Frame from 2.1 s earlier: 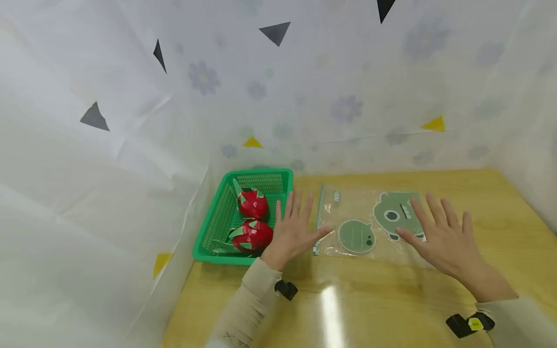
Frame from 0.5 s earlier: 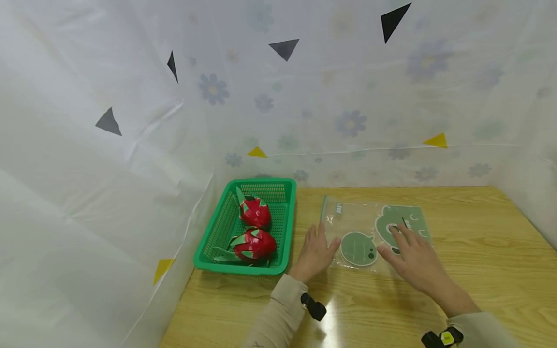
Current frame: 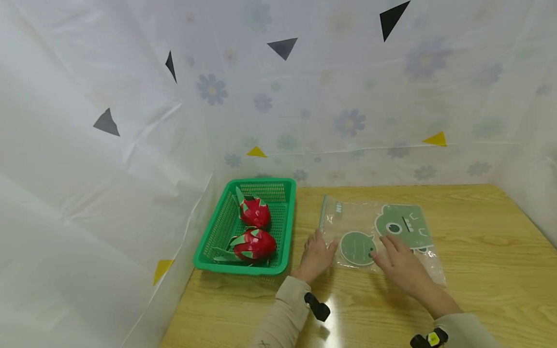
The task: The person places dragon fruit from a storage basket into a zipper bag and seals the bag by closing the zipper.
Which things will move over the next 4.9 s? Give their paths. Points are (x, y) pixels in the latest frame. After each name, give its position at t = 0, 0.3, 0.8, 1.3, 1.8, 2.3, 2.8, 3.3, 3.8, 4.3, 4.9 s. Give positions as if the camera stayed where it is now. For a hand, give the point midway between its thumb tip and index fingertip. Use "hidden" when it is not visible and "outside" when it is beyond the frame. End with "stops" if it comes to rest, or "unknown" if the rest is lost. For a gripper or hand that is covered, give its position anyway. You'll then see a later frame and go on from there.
clear zipper bag with green dinosaur print: (378, 237) (379, 237) (385, 238) (385, 245) (383, 251) (380, 270) (378, 273) (380, 263) (379, 259) (378, 253) (393, 227)
left hand: (329, 236) (330, 239) (334, 243) (339, 240) (343, 232) (339, 225) (343, 217) (349, 209) (360, 215) (364, 208) (363, 209)
right hand: (378, 245) (374, 255) (374, 262) (371, 264) (373, 243) (394, 220) (406, 212) (416, 210) (399, 215) (401, 215) (415, 203)

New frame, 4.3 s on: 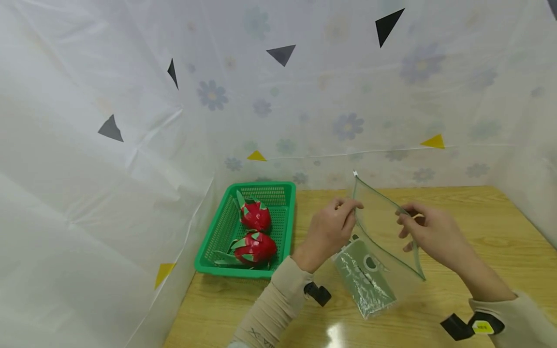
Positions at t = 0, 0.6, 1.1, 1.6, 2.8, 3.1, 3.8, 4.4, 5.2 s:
clear zipper bag with green dinosaur print: (376, 253) (390, 228) (392, 246) (394, 260) (388, 261) stops
left hand: (362, 209) (362, 211) (352, 227) (335, 240) (326, 231) (304, 226) (270, 234) (264, 246) (263, 245)
right hand: (398, 216) (412, 203) (394, 218) (398, 224) (390, 228) stops

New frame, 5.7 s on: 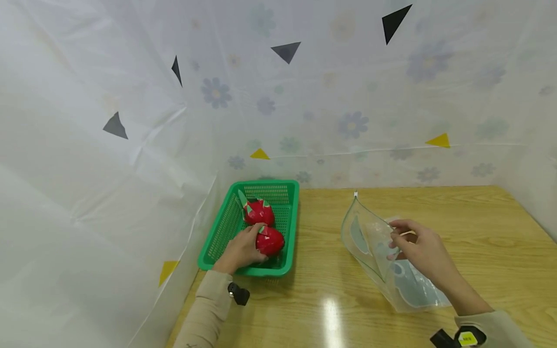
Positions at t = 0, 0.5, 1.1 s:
red dragon fruit: (264, 242) (269, 234) (276, 224)
left hand: (270, 242) (274, 233) (281, 224)

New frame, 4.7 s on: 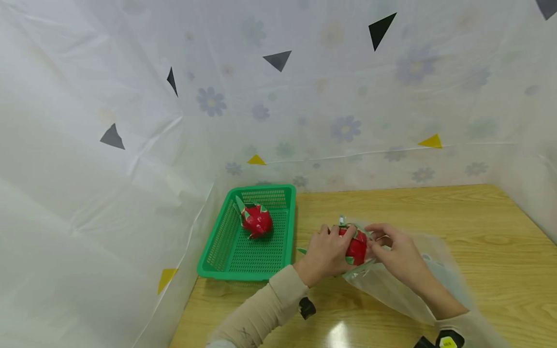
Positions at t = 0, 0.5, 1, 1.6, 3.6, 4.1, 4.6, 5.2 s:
clear zipper bag with green dinosaur print: (407, 274) (411, 271) (404, 272) (402, 269) (375, 269) (374, 265) stops
red dragon fruit: (349, 246) (348, 250) (350, 259) (348, 265) hidden hidden (387, 248) (372, 252)
left hand: (359, 248) (357, 253) (352, 263) (342, 273) unknown
right hand: (369, 235) (364, 237) (366, 242) (363, 242) (349, 249) (358, 240) (360, 248) (362, 243)

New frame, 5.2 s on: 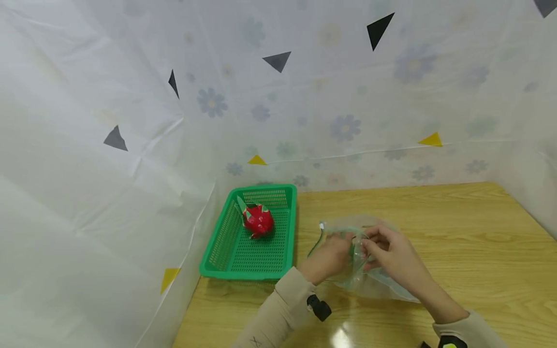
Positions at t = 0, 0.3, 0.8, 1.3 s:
left hand: (354, 248) (351, 258) (318, 234) unknown

